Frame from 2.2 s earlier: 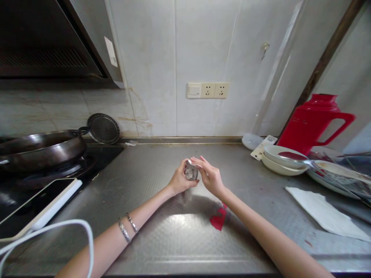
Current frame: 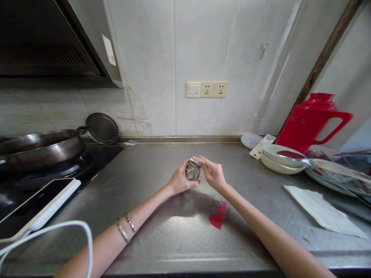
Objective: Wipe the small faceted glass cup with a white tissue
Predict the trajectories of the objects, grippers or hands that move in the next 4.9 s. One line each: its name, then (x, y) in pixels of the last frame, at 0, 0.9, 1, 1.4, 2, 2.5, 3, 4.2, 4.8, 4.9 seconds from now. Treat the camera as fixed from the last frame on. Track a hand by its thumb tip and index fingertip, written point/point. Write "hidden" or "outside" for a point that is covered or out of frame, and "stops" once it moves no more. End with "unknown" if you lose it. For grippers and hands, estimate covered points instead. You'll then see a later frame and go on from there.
small folded white tissue: (195, 162) (198, 161) (196, 163) (193, 159) (188, 170) (191, 167) (191, 166) (196, 164) (191, 172) (188, 173)
left hand: (199, 182)/(195, 161) (198, 181)/(185, 151) (198, 180)/(185, 153) (198, 179)/(188, 156) (196, 181)/(191, 159) (195, 182)/(195, 163) (195, 181)/(191, 161) stops
right hand: (200, 164)/(192, 160) (189, 174)/(188, 161) (188, 174)/(187, 162) (196, 162)/(190, 156) (196, 172)/(185, 168) (198, 170)/(187, 166) (198, 170)/(187, 166) (202, 168)/(192, 162) (199, 175)/(186, 170) (198, 177)/(185, 173)

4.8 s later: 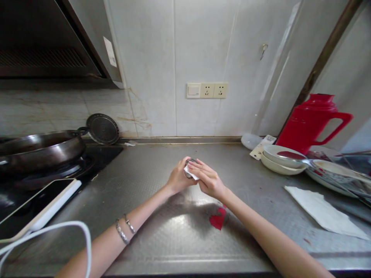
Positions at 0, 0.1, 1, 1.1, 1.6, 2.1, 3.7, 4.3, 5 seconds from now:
small folded white tissue: (191, 172) (188, 174) (191, 169) (196, 162) (192, 159) (197, 161) (191, 169) (195, 164) (191, 169)
left hand: (198, 181)/(192, 159) (198, 182)/(191, 159) (199, 183)/(197, 164) (201, 183)/(197, 164) (197, 169)/(195, 166) (197, 183)/(186, 153) (196, 184)/(192, 163) (194, 183)/(191, 161) (195, 180)/(189, 161)
right hand: (199, 176)/(186, 171) (198, 178)/(185, 173) (197, 173)/(187, 168) (199, 165)/(191, 162) (190, 181)/(190, 155) (190, 174)/(192, 154) (197, 173)/(187, 169) (201, 168)/(192, 163) (198, 174)/(188, 170)

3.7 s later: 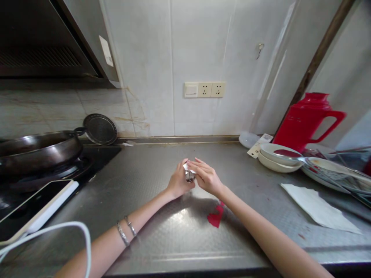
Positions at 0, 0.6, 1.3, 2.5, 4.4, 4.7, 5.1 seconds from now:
small faceted glass cup: (190, 173) (191, 171) (188, 169) (187, 167) stops
left hand: (194, 183)/(191, 162) (192, 182)/(189, 160) (193, 180)/(187, 160) (193, 178)/(187, 158) (197, 178)/(190, 163) stops

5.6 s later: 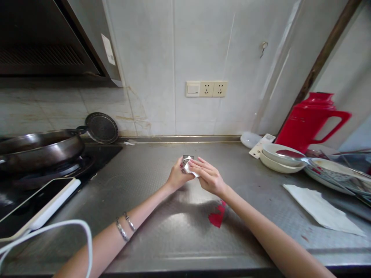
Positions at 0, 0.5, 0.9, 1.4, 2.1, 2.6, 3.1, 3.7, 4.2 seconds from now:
small faceted glass cup: (187, 164) (186, 163) (188, 164) (188, 166) (189, 167) (190, 168) (189, 167) (192, 170) (192, 171)
small folded white tissue: (192, 170) (194, 157) (195, 158) (197, 160) (196, 156) (196, 159) (198, 158) (194, 161) (193, 165)
left hand: (196, 174)/(190, 162) (196, 167)/(192, 162) (197, 165)/(195, 165) (198, 181)/(189, 154) (200, 178)/(193, 162) (199, 179)/(191, 161) (200, 179)/(191, 160) (193, 181)/(191, 159) (192, 181)/(192, 160)
right hand: (197, 174)/(187, 170) (195, 170)/(191, 154) (190, 176)/(190, 155) (192, 169)/(189, 158) (198, 159)/(192, 155) (200, 162)/(193, 158) (200, 163)/(193, 158) (201, 165)/(191, 160) (202, 169)/(188, 163)

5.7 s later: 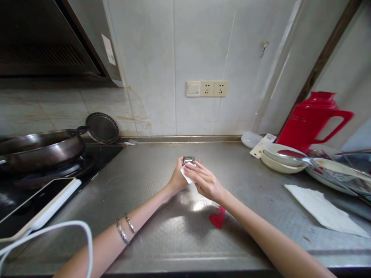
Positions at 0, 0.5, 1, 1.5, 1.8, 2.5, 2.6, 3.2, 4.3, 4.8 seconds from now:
small folded white tissue: (187, 174) (190, 170) (190, 169) (198, 161) (186, 176) (192, 168) (185, 177) (197, 157) (197, 162) (198, 158)
right hand: (196, 177)/(184, 173) (199, 173)/(187, 168) (198, 174)/(187, 169) (203, 167)/(193, 161) (195, 179)/(183, 174) (201, 173)/(188, 168) (194, 180)/(183, 176) (199, 161)/(193, 157) (188, 176)/(188, 158) (197, 158)/(193, 164)

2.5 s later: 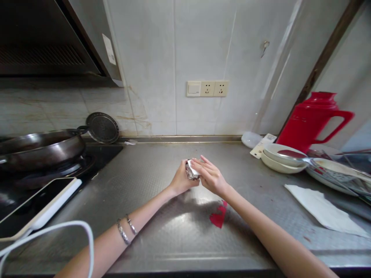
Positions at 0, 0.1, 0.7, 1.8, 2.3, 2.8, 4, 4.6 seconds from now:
small folded white tissue: (192, 168) (185, 177) (197, 157) (197, 162) (199, 157) (190, 170) (194, 165) (196, 163)
right hand: (201, 173)/(189, 167) (195, 180)/(183, 175) (200, 161)/(193, 156) (188, 176)/(188, 157) (198, 158)/(194, 164) (199, 171)/(187, 166) (200, 168)/(190, 162) (203, 168)/(192, 162)

